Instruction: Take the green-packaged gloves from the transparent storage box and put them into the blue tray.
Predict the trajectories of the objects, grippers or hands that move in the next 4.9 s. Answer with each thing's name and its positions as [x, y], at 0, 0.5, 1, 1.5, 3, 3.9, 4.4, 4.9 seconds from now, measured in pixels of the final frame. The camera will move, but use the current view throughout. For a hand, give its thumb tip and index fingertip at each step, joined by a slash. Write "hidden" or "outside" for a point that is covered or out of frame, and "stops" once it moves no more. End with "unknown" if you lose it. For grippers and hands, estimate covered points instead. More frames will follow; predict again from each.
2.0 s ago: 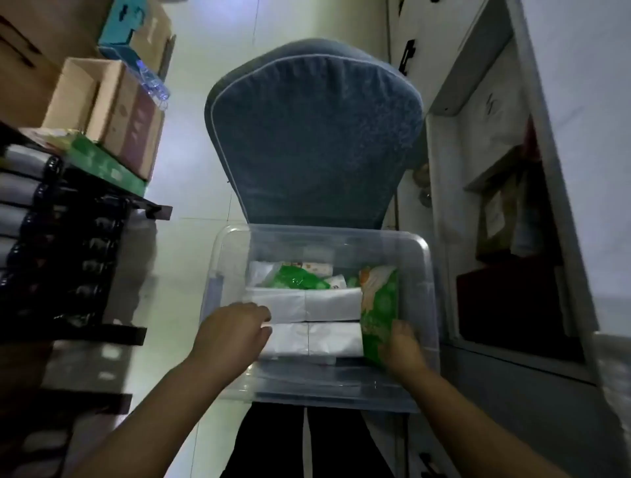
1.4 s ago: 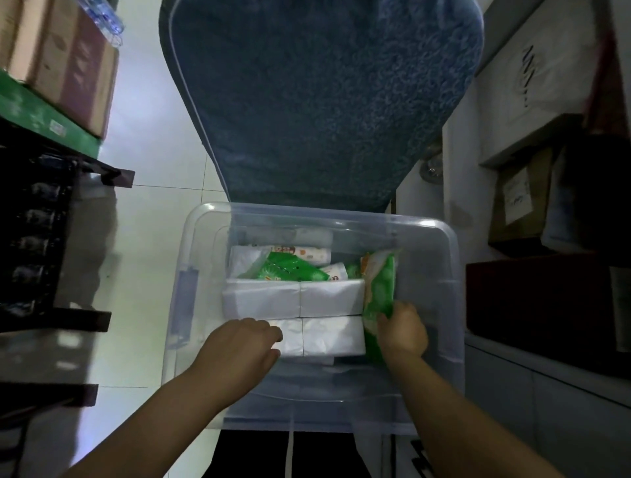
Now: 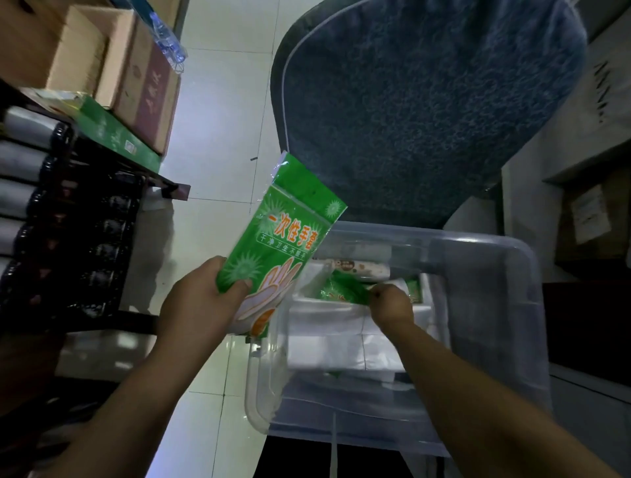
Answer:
green glove packet: [279, 246] [300, 229] [502, 101] outside hidden hidden hidden hidden
green glove packet: [347, 289] [436, 307] hidden outside hidden hidden hidden hidden
left hand: [243, 282]/[233, 284] [252, 272]/[250, 275] [448, 146]/[455, 152] outside unknown
right hand: [377, 295]/[369, 296] [468, 331]/[466, 335] unknown

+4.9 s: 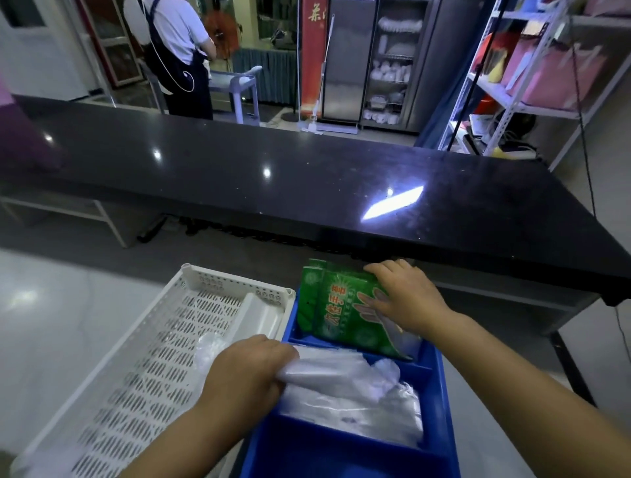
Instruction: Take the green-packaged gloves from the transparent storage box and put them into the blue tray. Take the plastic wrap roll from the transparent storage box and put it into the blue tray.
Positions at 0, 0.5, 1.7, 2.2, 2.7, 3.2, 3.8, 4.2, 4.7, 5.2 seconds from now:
green glove packet: [358, 307] [362, 291] stops
green glove packet: [355, 312] [360, 300] stops
crumpled clear plastic gloves: [306, 370] [378, 319] [350, 340] [352, 336] [358, 332] [354, 338] stops
left hand: [268, 396]/[282, 381] [353, 321]/[359, 322] [306, 332]/[313, 331] [341, 354]/[346, 339] [327, 347]/[333, 336] [312, 329]/[327, 322] outside outside unknown
right hand: [366, 299]/[364, 265] [455, 289]/[439, 276] [388, 357]/[376, 342] [376, 354]/[367, 345] [386, 342]/[386, 342] [396, 341]/[388, 338] [251, 429]/[247, 424] outside outside outside

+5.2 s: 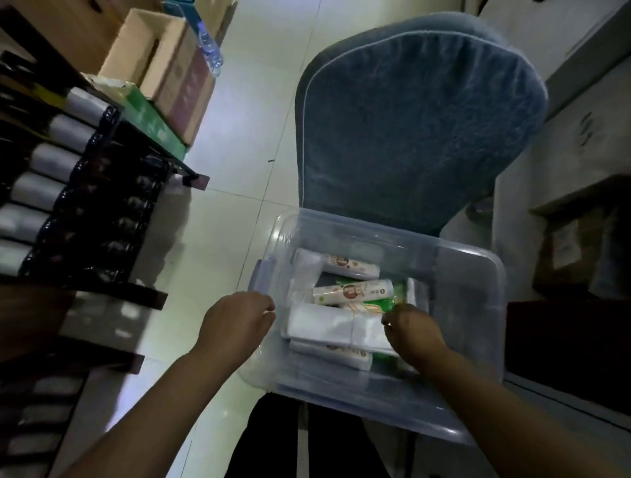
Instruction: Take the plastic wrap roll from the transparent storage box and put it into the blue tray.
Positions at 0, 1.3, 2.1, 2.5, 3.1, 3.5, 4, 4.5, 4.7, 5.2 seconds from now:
labeled plastic wrap roll: [353, 292] [312, 295] [287, 297] [283, 295] [398, 347] outside outside outside hidden hidden
labeled plastic wrap roll: [347, 265] [347, 265] [351, 275] [360, 291] outside hidden outside hidden hidden hidden
left hand: [273, 308]/[274, 308] [295, 295]/[292, 266] [273, 302]/[261, 273] [273, 325]/[252, 299] [392, 444]/[371, 393] outside outside unknown
right hand: [389, 321]/[383, 322] [363, 268]/[363, 269] [365, 289]/[370, 272] [372, 320]/[387, 309] outside unknown

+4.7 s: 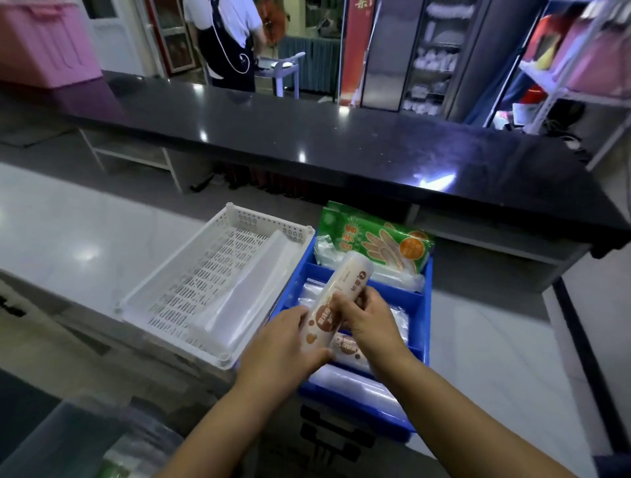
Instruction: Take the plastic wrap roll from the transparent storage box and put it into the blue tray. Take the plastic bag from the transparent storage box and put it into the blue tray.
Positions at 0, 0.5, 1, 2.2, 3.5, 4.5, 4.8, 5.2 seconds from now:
labeled plastic wrap roll: [333, 304] [397, 305] [389, 304] [334, 386] stops
unlabeled translucent plastic roll: [355, 388] [350, 385] [354, 365] [289, 289] [357, 358] stops
left hand: [337, 351]/[318, 324] [312, 357]/[305, 345] [316, 342]/[331, 308] [250, 284]/[251, 250] [135, 397]/[143, 380] outside outside outside
right hand: [335, 292]/[340, 286] [395, 297]/[408, 265] [382, 309]/[400, 277] [354, 338]/[355, 318] [233, 374]/[231, 367] outside outside outside

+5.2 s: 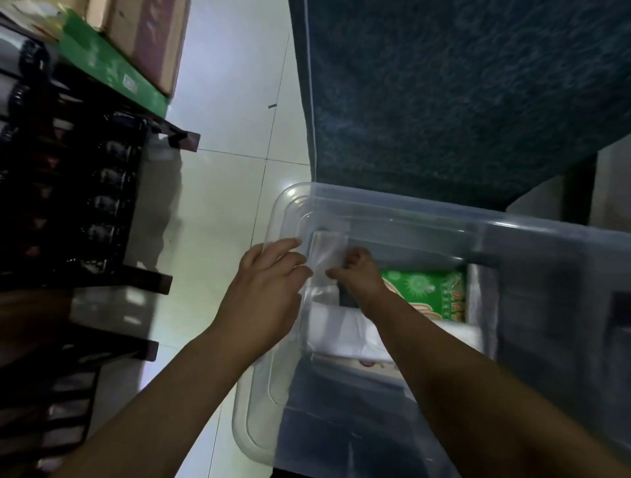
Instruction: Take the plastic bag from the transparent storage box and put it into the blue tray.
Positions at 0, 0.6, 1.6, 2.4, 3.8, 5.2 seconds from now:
folded plastic bag bundle: [326, 266] [375, 272] [384, 285] [555, 316] hidden hidden
folded plastic bag bundle: [483, 306] [483, 306] [479, 304] [614, 309] hidden hidden
left hand: [294, 301]/[305, 279] [337, 307]/[316, 265] [375, 299]/[359, 292] [624, 344]/[590, 337] unknown
right hand: [324, 274]/[340, 252] [376, 265]/[384, 240] [476, 321]/[486, 319] outside unknown

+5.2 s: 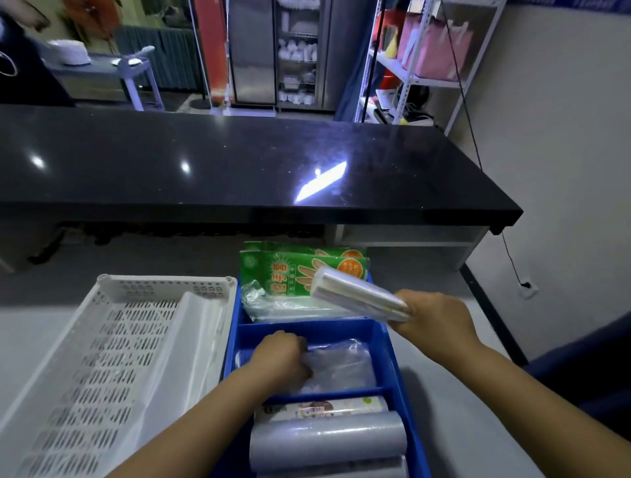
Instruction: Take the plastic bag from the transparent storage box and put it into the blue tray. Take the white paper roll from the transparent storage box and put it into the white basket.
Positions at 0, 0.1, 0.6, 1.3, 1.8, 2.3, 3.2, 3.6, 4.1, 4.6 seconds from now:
folded plastic bag bundle: [359, 299] [349, 296] [292, 350] [289, 351] [310, 352] [313, 346] [308, 342] [308, 342] hidden hidden
folded plastic bag bundle: [362, 289] [352, 286] [292, 340] [290, 337] [309, 335] [314, 334] [308, 328] [308, 328] hidden hidden
flat stack of clear plastic bags: [320, 367] [323, 367] [316, 379] [318, 374] [312, 379] [314, 371] [313, 355] [313, 355] hidden hidden
left hand: [308, 368]/[305, 358] [312, 373]/[309, 362] [307, 375]/[305, 377] [307, 365]/[304, 366] [273, 365]/[270, 367] [271, 355]/[276, 333] outside outside unknown
right hand: [381, 314]/[389, 306] [371, 311]/[378, 302] [327, 349]/[327, 342] [314, 340]/[315, 318] [344, 365]/[344, 364] [342, 348]/[346, 335] [207, 451]/[211, 441] outside outside outside

